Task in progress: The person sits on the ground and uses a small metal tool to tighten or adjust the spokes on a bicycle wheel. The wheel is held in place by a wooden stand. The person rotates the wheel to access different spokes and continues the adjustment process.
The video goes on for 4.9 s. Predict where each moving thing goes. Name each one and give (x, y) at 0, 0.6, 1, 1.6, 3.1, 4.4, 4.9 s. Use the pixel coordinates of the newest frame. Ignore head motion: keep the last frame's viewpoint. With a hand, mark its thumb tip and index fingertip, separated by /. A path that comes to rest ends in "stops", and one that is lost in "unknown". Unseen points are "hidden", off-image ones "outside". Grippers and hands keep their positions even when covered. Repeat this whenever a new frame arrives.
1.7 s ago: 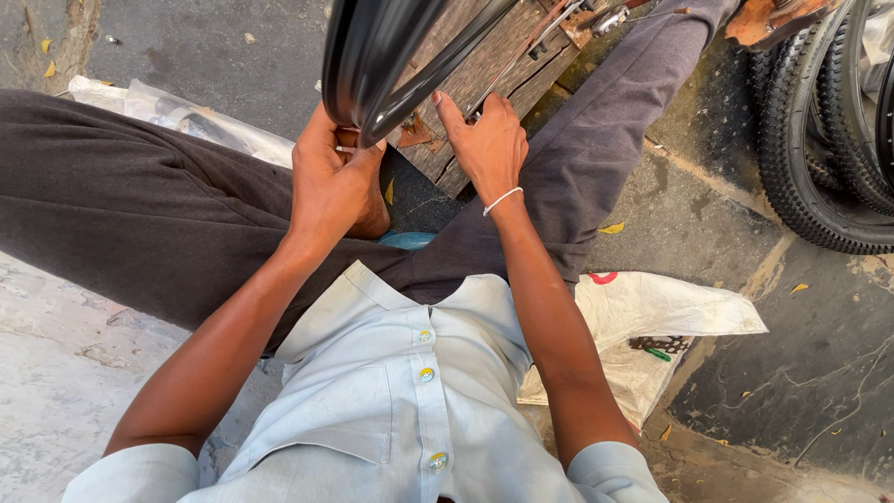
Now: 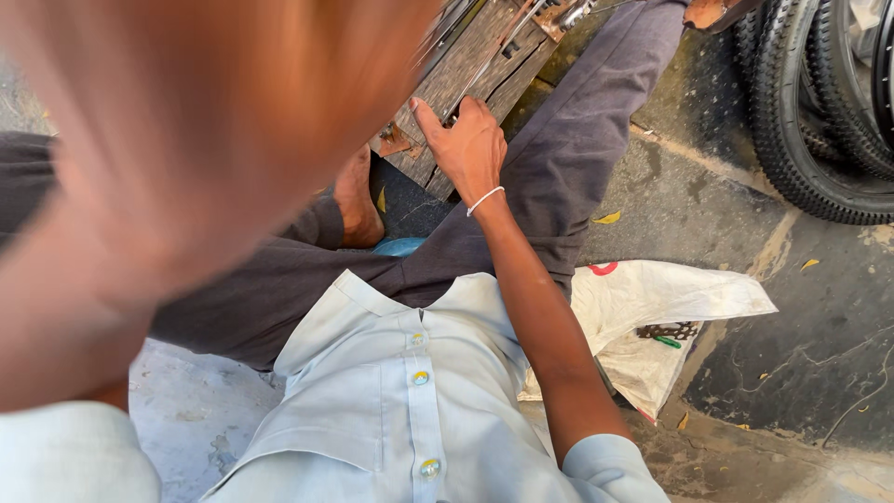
black spoked bicycle wheel: hidden (374, 55) outside hidden hidden hidden hidden
small round metal spoke wrench: hidden (463, 122) (427, 91) hidden hidden outside outside
right hand: (414, 104)/(456, 128) (425, 109)/(470, 127) (409, 131)/(455, 81) outside unknown

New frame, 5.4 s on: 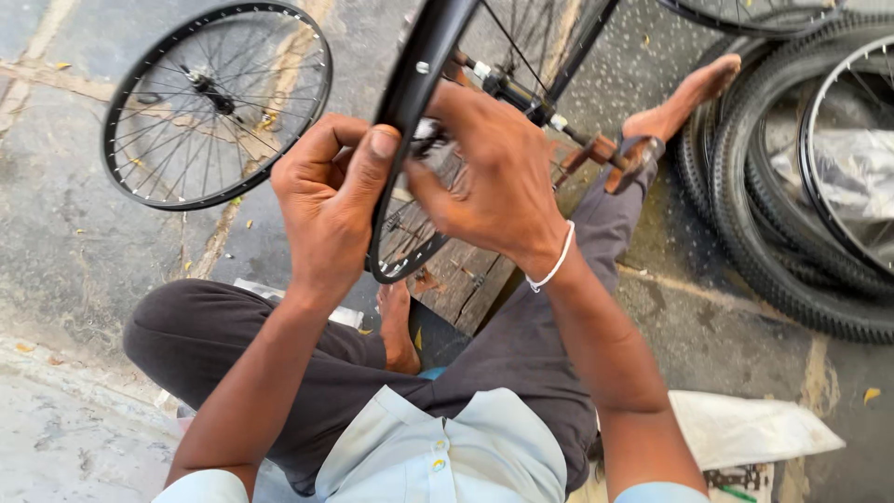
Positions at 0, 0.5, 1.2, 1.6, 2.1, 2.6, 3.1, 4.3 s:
black spoked bicycle wheel: (489, 77) (488, 92) (485, 90) (439, 122) (451, 214) (502, 196) (505, 189) (457, 192)
small round metal spoke wrench: (427, 137) (424, 142) (427, 153) (475, 119) (546, 332) (534, 310) (426, 308) (432, 271)
left hand: (385, 138)/(388, 153) (386, 135)/(386, 129) (393, 136)/(393, 130) (408, 108)/(403, 101) (380, 244)/(380, 243) (422, 259)/(418, 250) (427, 261)/(417, 252) (378, 298)/(388, 284)
right hand: (412, 166)/(417, 114) (406, 166)/(444, 142) (413, 152)/(431, 113) (473, 147)/(481, 133) (545, 331)/(547, 332) (529, 316)/(534, 316) (413, 317)/(425, 314) (425, 289)/(433, 268)

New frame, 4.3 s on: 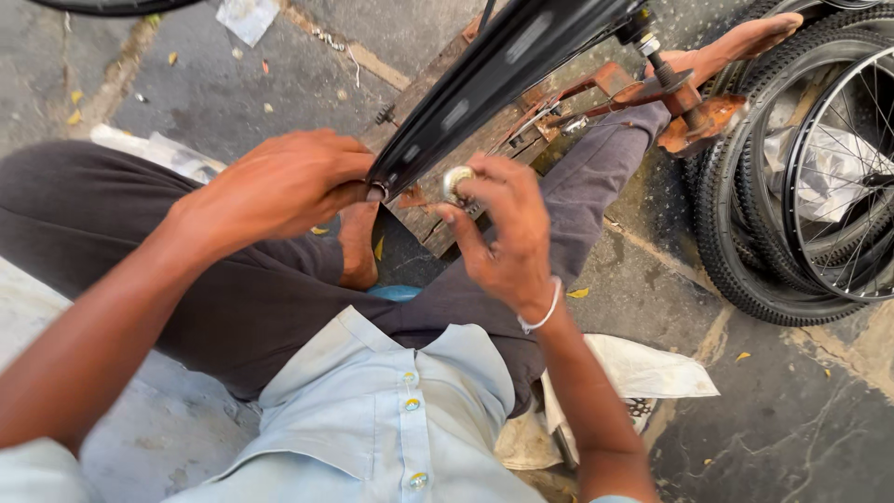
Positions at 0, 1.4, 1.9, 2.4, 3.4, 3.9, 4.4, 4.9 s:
black spoked bicycle wheel: (503, 77) outside outside outside outside outside outside outside
small round metal spoke wrench: (458, 184) (505, 54) (559, 36) (538, 43) outside outside outside hidden
left hand: (363, 196)/(377, 179) (465, 131)/(441, 12) (518, 110)/outside (497, 122)/outside (494, 111)/outside (534, 104)/(591, 75) outside (373, 87)/(352, 91)
right hand: (443, 205)/(462, 181) (492, 79)/(520, 39) (542, 80)/outside (485, 42)/(570, 7) (484, 20)/outside outside (612, 20)/outside (409, 84)/(457, 15)

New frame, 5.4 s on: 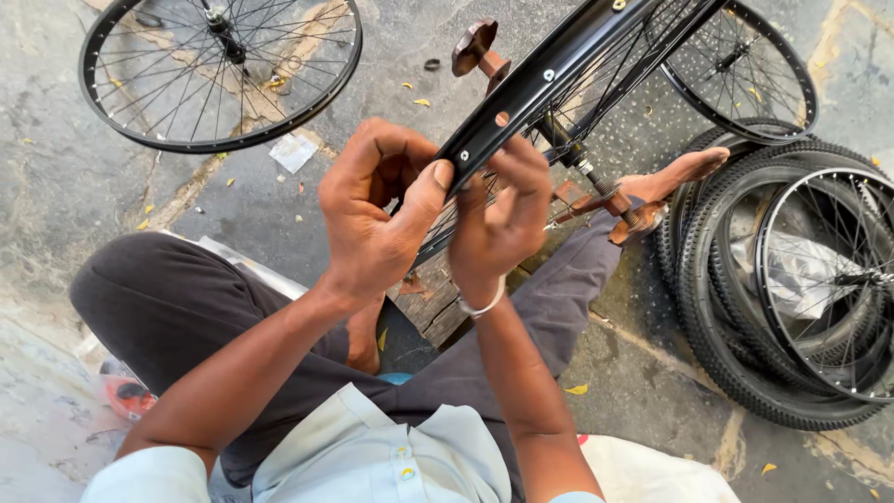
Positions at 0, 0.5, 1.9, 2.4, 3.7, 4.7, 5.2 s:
black spoked bicycle wheel: (552, 109) (557, 103) (507, 177) (453, 236) (479, 238) (459, 234) (438, 233)
small round metal spoke wrench: hidden hidden (604, 185) (509, 307) (443, 299) (445, 290) (445, 288)
left hand: (440, 167)/(427, 161) (444, 157)/(433, 157) (439, 167)/(451, 176) (407, 235)/(403, 226) (417, 262)/(408, 250) (411, 251)/(410, 245) (380, 311)/(391, 274)
right hand: (465, 178)/(495, 156) (484, 153)/(493, 119) (573, 208)/(577, 195) (501, 312)/(506, 317) (438, 302)/(444, 290) stops

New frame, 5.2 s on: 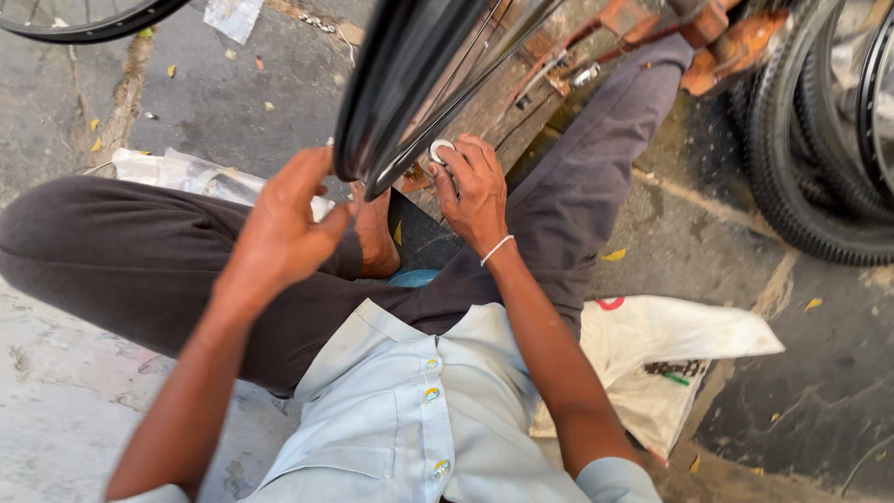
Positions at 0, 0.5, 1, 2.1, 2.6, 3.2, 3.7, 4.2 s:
black spoked bicycle wheel: (419, 77) (424, 77) (420, 80) (401, 99) (441, 71) hidden hidden hidden
small round metal spoke wrench: (441, 151) (444, 149) (444, 148) (439, 151) (439, 154) hidden hidden (525, 4)
left hand: (351, 204)/(357, 151) (402, 183)/(388, 166) (403, 183)/(387, 170) (398, 187)/(377, 172) (365, 204)/(317, 151) (476, 113)/outside (495, 127)/outside (451, 138)/outside
right hand: (435, 168)/(441, 150) (435, 164)/(442, 147) (436, 164)/(442, 147) (432, 167)/(437, 151) (428, 174)/(442, 152) (463, 50)/outside (482, 39)/outside (502, 27)/outside

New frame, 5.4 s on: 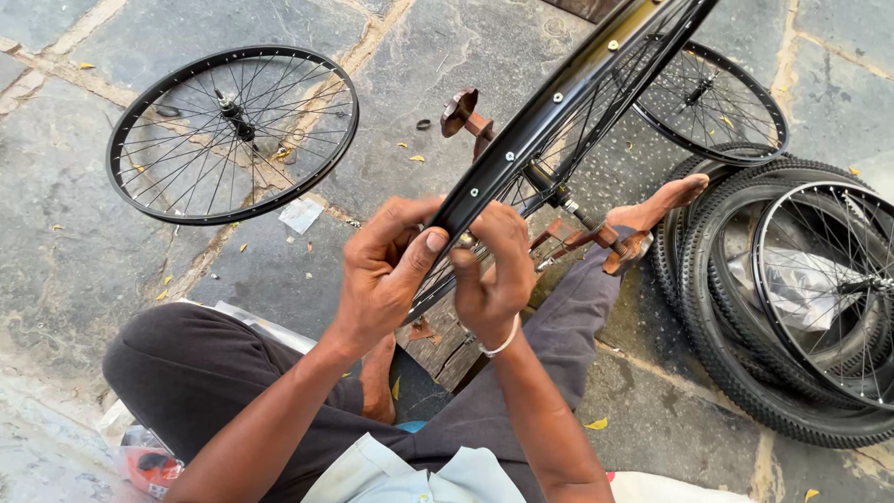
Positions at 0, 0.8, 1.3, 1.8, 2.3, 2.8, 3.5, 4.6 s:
black spoked bicycle wheel: (538, 147) (537, 175) (543, 171) (550, 185) (540, 185) (555, 201) (445, 263) (432, 277)
small round metal spoke wrench: (467, 240) (458, 233) (474, 237) (492, 242) (466, 246) (476, 300) (483, 334) (471, 337)
left hand: (441, 236)/(448, 209) (430, 224)/(426, 242) (440, 231)/(431, 249) (446, 244)/(441, 247) (440, 238)/(445, 245) (489, 197)/(475, 191) (347, 295)/(354, 299) (413, 348)/(412, 339)
right hand: (452, 247)/(471, 218) (462, 209)/(457, 229) (465, 239)/(474, 212) (466, 264)/(470, 230) (444, 253)/(487, 214) (505, 214)/(514, 199) (457, 331)/(488, 340) (444, 326)/(473, 352)

